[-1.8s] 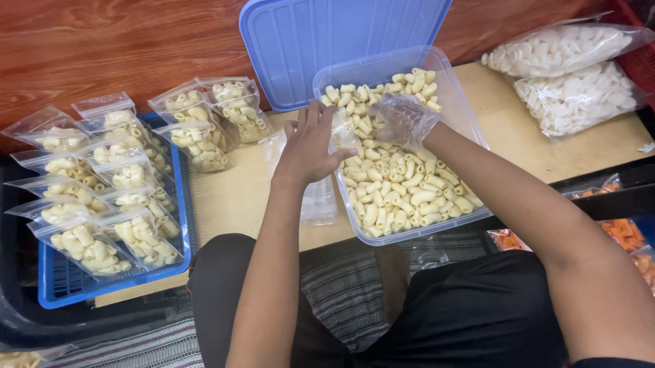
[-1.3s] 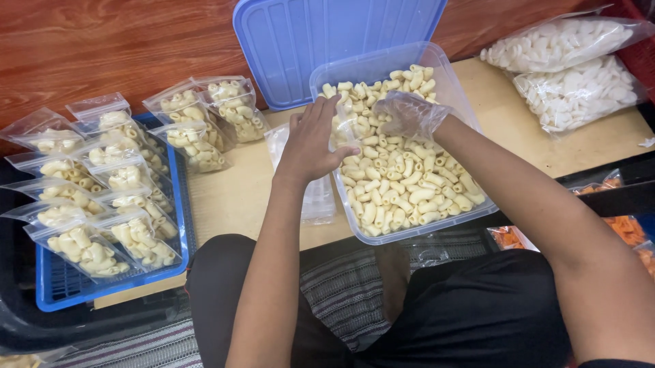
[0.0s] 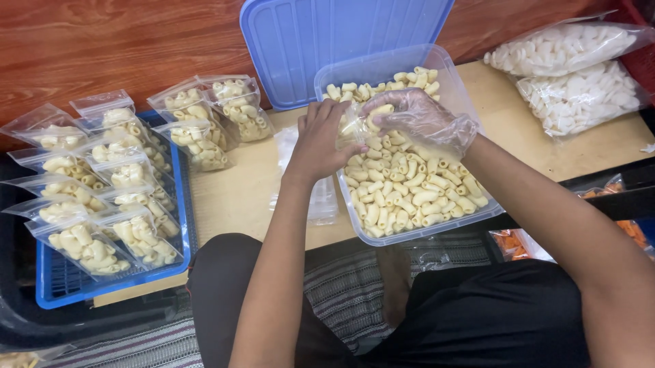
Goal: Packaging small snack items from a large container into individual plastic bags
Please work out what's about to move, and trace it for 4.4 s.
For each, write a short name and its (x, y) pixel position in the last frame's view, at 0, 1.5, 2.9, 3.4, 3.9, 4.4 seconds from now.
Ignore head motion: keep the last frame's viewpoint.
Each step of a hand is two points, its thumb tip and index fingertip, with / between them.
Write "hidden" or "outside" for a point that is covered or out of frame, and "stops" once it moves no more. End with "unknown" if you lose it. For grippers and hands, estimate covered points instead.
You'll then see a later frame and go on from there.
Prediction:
handful of pale tube snacks: (381, 114) (385, 113) (391, 101) (382, 109) (369, 109) hidden
right hand: (371, 122)/(361, 109) (369, 117)/(364, 104) (380, 107)/(377, 94) (369, 124)/(355, 106) (366, 115)/(361, 102) (360, 124)/(361, 108)

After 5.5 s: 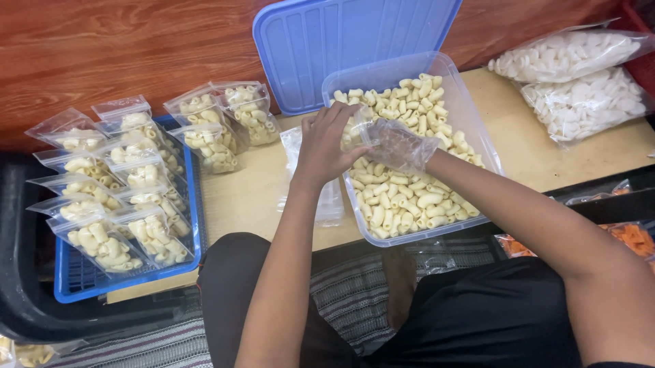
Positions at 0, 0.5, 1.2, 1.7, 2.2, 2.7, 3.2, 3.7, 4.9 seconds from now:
right hand: (373, 148)/(375, 139) (364, 153)/(368, 145) (371, 156)/(367, 142) (379, 131)/(380, 108) (380, 123)/(372, 109) (369, 138)/(371, 123) (376, 130)/(370, 116) (368, 131)/(370, 119) (377, 168)/(384, 145)

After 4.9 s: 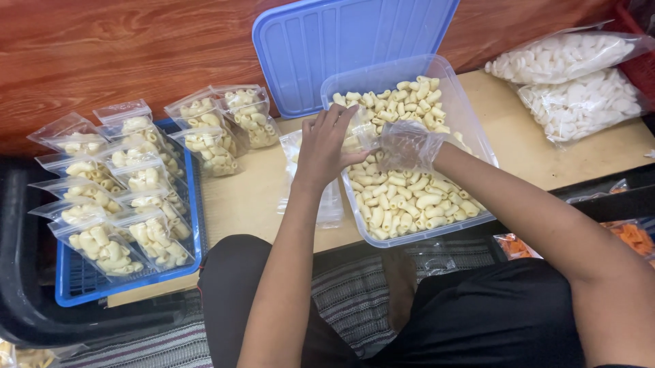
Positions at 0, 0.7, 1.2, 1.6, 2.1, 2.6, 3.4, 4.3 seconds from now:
handful of pale tube snacks: hidden (391, 110) (380, 124) (378, 130) (383, 122) (373, 123) hidden hidden
right hand: (376, 170)/(383, 147) (381, 120)/(377, 108) (381, 121)/(369, 121) (381, 125)/(370, 122) (370, 136)/(370, 117) (373, 129)/(372, 110) (377, 125)/(361, 122) (397, 139)/(386, 131)

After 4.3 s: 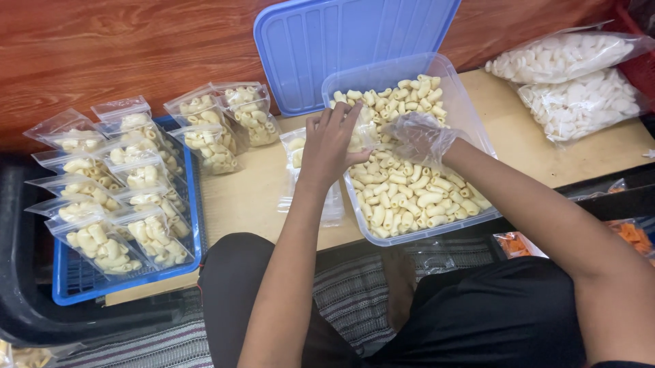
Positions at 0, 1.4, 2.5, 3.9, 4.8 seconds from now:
right hand: (397, 137)/(386, 128) (377, 123)/(371, 108) (373, 136)/(373, 123) (363, 127)/(365, 118) (374, 149)/(366, 139)

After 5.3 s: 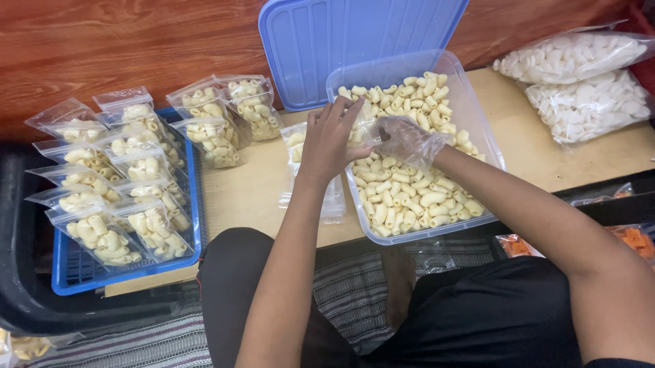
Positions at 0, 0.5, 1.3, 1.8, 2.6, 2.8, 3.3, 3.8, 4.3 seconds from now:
small clear zip bag of tube snacks: (342, 135) (343, 134) (342, 139) (342, 139) (344, 138) (345, 137) (342, 136) (340, 133) (325, 138)
left hand: (368, 154)/(362, 101) (372, 148)/(360, 96) (378, 156)/(371, 104) (379, 159)/(374, 110) (376, 159)/(370, 105) (377, 159)/(370, 106) (376, 152)/(363, 101) (371, 146)/(353, 95) (347, 152)/(336, 122)
right hand: (373, 148)/(377, 138) (380, 117)/(387, 98) (368, 134)/(371, 126) (366, 141)/(370, 127) (387, 131)/(378, 120) (388, 126)/(379, 124) (389, 133)/(367, 126) (360, 135)/(362, 125) (342, 129)/(342, 120)

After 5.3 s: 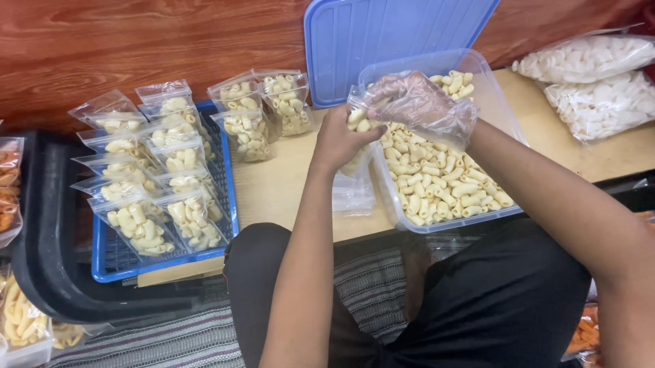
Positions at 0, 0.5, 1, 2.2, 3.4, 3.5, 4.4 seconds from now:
left hand: (386, 133)/(372, 121) (390, 128)/(374, 120) (391, 133)/(378, 121) (401, 128)/(388, 115) (390, 141)/(380, 120) (390, 136)/(379, 118) (390, 110)/(387, 103)
right hand: (366, 111)/(366, 103) (371, 108)/(373, 95) (371, 123)/(372, 103) (371, 118)/(369, 99) (366, 126)/(368, 112) (360, 126)/(363, 104) (370, 113)/(369, 99)

